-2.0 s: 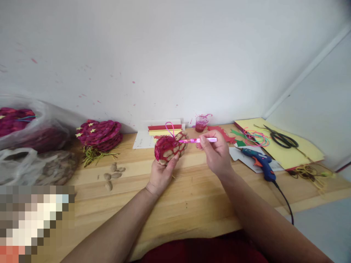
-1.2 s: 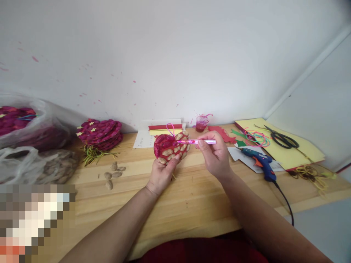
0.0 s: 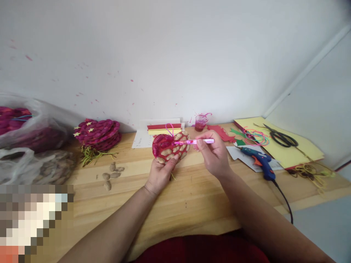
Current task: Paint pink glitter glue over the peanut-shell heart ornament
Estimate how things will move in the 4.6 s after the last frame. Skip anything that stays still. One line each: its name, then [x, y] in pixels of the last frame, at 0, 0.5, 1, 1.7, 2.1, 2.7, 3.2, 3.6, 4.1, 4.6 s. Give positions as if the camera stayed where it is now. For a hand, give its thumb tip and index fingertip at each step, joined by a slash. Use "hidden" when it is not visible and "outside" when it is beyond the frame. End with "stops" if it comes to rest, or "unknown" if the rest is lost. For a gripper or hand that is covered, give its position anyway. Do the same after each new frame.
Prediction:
peanut-shell heart ornament: [169, 148] [168, 147] [170, 148] [172, 148] [174, 149] [173, 149] [172, 148] [170, 146] [180, 153] [178, 151]
pink and white brush pen: [195, 142] [195, 143] [196, 140] [194, 143] [197, 141] [193, 142] [199, 140] [204, 136] [216, 126] [209, 113]
left hand: [182, 154]/[183, 148] [180, 153]/[181, 149] [183, 155]/[184, 151] [183, 156]/[183, 150] [185, 157]/[187, 154] [182, 156]/[180, 162] [183, 156]/[184, 157] [177, 150]/[179, 145] [184, 158]/[183, 166] [183, 157]/[184, 165]
right hand: [199, 139]/[199, 140] [197, 140]/[198, 141] [198, 138]/[199, 140] [195, 142]/[195, 142] [196, 137]/[198, 140] [197, 140]/[193, 142] [202, 137]/[198, 140] [211, 131]/[207, 133] [222, 121]/[220, 126] [208, 110]/[209, 112]

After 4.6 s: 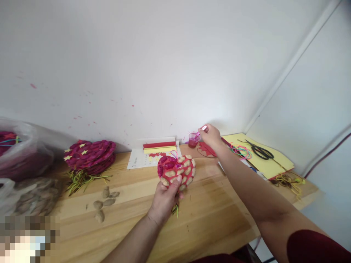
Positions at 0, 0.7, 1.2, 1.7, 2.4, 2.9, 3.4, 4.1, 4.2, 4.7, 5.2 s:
peanut-shell heart ornament: [177, 170] [174, 168] [171, 167] [169, 166] [168, 168] [168, 169] [169, 169] [167, 166] stops
pink and white brush pen: [200, 131] [198, 132] [197, 132] [208, 138] [193, 162] [195, 161] [195, 162] [193, 162] [194, 162] [191, 162] [190, 164]
left hand: [183, 176]/[183, 184] [182, 173]/[179, 182] [184, 175]/[182, 169] [180, 171]/[181, 167] [180, 174]/[179, 180] [180, 175]/[180, 180] [181, 175]/[179, 177] [179, 173]/[177, 174] [180, 173]/[176, 175] [177, 172]/[172, 175] [176, 172]/[171, 176]
right hand: [200, 129]/[200, 131] [196, 130]/[198, 132] [196, 131]/[196, 132] [209, 128]/[209, 137] [197, 160]/[194, 160] [197, 159]/[196, 160] [197, 160]/[196, 160] [195, 161]/[194, 161] [196, 161]/[194, 161] [194, 162]/[192, 161] [192, 164]/[191, 163]

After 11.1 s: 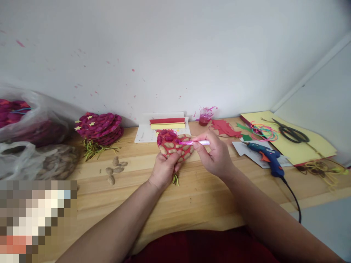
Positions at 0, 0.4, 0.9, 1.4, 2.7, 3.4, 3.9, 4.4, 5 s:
pink and white brush pen: [194, 142] [195, 141] [199, 140] [198, 139] [215, 127] [210, 110] [216, 107] [195, 143] [192, 149]
left hand: [185, 150]/[181, 154] [185, 149]/[179, 154] [185, 150]/[179, 154] [185, 149]/[178, 154] [184, 148]/[176, 157] [185, 149]/[180, 156] [185, 149]/[180, 155] [189, 150]/[183, 160] [193, 155]/[184, 158]
right hand: [195, 142]/[194, 143] [197, 140]/[197, 141] [199, 138]/[199, 140] [200, 138]/[199, 139] [217, 122]/[216, 124] [207, 108]/[209, 111] [215, 104]/[215, 105] [197, 140]/[195, 139] [192, 149]/[191, 148]

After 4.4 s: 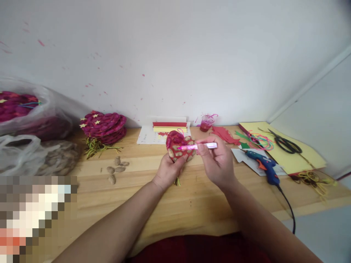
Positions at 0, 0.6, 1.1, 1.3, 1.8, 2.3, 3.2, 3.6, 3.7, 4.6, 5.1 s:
pink and white brush pen: [198, 147] [195, 153] [199, 150] [199, 151] [202, 150] [202, 151] [205, 149] [204, 149] [203, 149] [198, 152] [199, 151]
left hand: [192, 154]/[185, 163] [195, 159]/[186, 161] [195, 157]/[190, 161] [195, 157]/[191, 163] [196, 157]/[192, 160] [195, 157]/[193, 162] [194, 157]/[191, 164] [192, 157]/[189, 161] [191, 157]/[189, 162] [190, 157]/[183, 162] [191, 157]/[184, 161]
right hand: [200, 144]/[198, 144] [196, 153]/[195, 152] [200, 150]/[199, 149] [201, 150]/[199, 148] [203, 149]/[202, 148] [204, 150]/[202, 148] [206, 149]/[205, 147] [205, 148]/[204, 147] [204, 149]/[202, 147] [199, 152]/[198, 151] [199, 152]/[198, 151]

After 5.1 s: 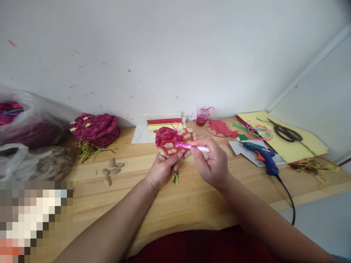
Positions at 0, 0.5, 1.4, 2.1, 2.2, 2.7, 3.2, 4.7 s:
right hand: [192, 148]/[191, 147] [191, 149]/[189, 148] [197, 142]/[196, 143] [195, 145]/[193, 145] [195, 145]/[193, 144] [193, 148]/[192, 147] stops

